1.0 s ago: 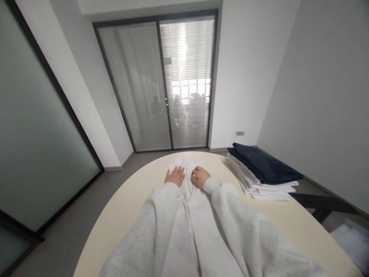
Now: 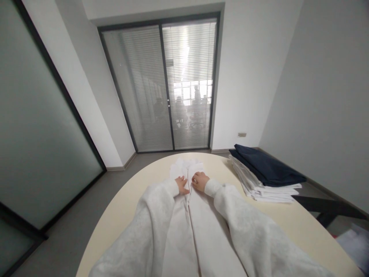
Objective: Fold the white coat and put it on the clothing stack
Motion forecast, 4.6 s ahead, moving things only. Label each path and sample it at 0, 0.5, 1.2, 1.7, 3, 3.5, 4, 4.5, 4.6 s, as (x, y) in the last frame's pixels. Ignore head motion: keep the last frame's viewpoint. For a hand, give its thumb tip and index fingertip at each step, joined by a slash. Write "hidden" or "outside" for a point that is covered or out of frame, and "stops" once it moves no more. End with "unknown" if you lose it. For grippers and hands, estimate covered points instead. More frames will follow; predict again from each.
white coat: (194, 215) (197, 222) (197, 222) (193, 211) (193, 212) (195, 233) stops
left hand: (189, 191)/(187, 179) (191, 185)/(188, 176) (184, 182)/(181, 176) (176, 174)/(172, 170) (173, 199)/(174, 183) (171, 206)/(167, 206) (168, 190)/(165, 198) (171, 185)/(173, 184) (172, 185)/(173, 183)

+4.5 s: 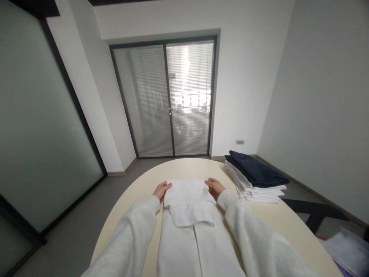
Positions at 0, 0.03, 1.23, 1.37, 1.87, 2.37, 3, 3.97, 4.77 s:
white coat: (194, 228) (194, 226) (195, 229) (195, 230) (195, 232) (195, 232) (193, 219) (192, 226) (192, 223)
left hand: (173, 185)/(174, 184) (173, 184)/(174, 183) (177, 194)/(180, 188) (176, 196)/(180, 189) (179, 197)/(182, 191) (180, 197)/(181, 194) (177, 190)/(174, 184) (173, 209)/(178, 202) (177, 199)/(168, 177)
right hand: (204, 182)/(210, 184) (205, 181)/(210, 183) (202, 189)/(201, 186) (203, 190)/(201, 187) (203, 200)/(198, 196) (202, 202)/(200, 198) (199, 186)/(199, 182) (197, 198)/(195, 194) (202, 203)/(200, 188)

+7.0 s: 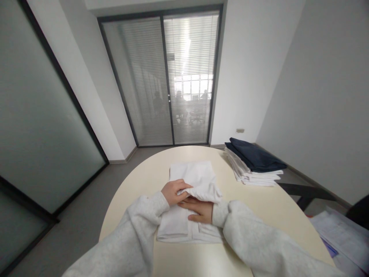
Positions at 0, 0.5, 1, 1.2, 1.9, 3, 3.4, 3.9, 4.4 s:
white coat: (193, 196) (197, 198) (199, 198) (200, 199) (199, 204) (191, 186) (191, 186) (191, 186) (192, 190)
left hand: (187, 193)/(193, 189) (187, 198)/(194, 192) (198, 221)/(203, 209) (198, 221)/(203, 210) (187, 195)/(193, 197) (197, 207)/(203, 196) (184, 196)/(188, 186) (177, 188)/(177, 187) (181, 209)/(176, 205)
right hand: (190, 220)/(179, 205) (202, 192)/(199, 185) unknown

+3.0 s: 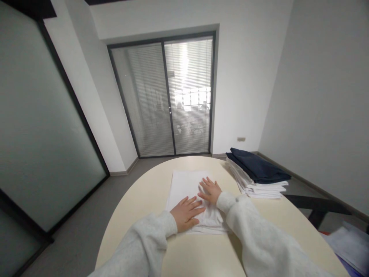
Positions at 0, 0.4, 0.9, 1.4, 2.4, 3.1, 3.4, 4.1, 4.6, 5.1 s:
white coat: (194, 199) (194, 199) (194, 199) (194, 204) (192, 206) (192, 206) (192, 206) (193, 203) (193, 196) (194, 201)
left hand: (200, 223)/(206, 211) (186, 211)/(190, 200) (178, 202)/(178, 201) (183, 226)/(178, 221) (178, 187)/(177, 180) (188, 188)/(186, 179) (187, 189)/(184, 180) (177, 191)/(174, 183) (173, 188)/(168, 174) (173, 189)/(171, 188)
right hand: (198, 196)/(200, 185) (197, 223)/(192, 202) (217, 221)/(215, 225) (222, 226)/(227, 229) (201, 190)/(199, 182) (193, 188)/(190, 178) (194, 188)/(194, 177) (208, 188)/(208, 177) (211, 185)/(212, 171) (211, 185)/(212, 186)

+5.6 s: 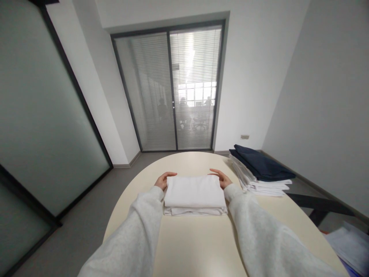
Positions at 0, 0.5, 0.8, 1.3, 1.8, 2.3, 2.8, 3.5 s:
left hand: (175, 181)/(175, 175) (173, 181)/(175, 176) (174, 182)/(176, 180) (173, 176)/(179, 176) (191, 195)/(194, 184) (191, 195)/(194, 184) (187, 193)/(188, 183) (180, 191)/(173, 181)
right hand: (213, 181)/(210, 174) (214, 180)/(212, 177) (214, 181)/(212, 180) (206, 175)/(202, 172) (195, 194)/(192, 183) unknown

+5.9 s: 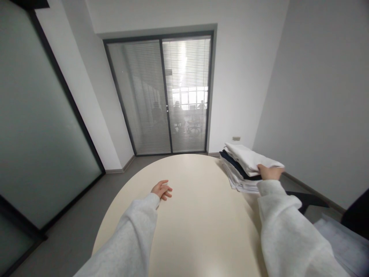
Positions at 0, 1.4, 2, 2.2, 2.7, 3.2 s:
left hand: (170, 186)/(168, 182) (176, 197)/(179, 189) (178, 200)/(181, 190) stops
right hand: (259, 161)/(277, 158) (192, 200)/(188, 187) unknown

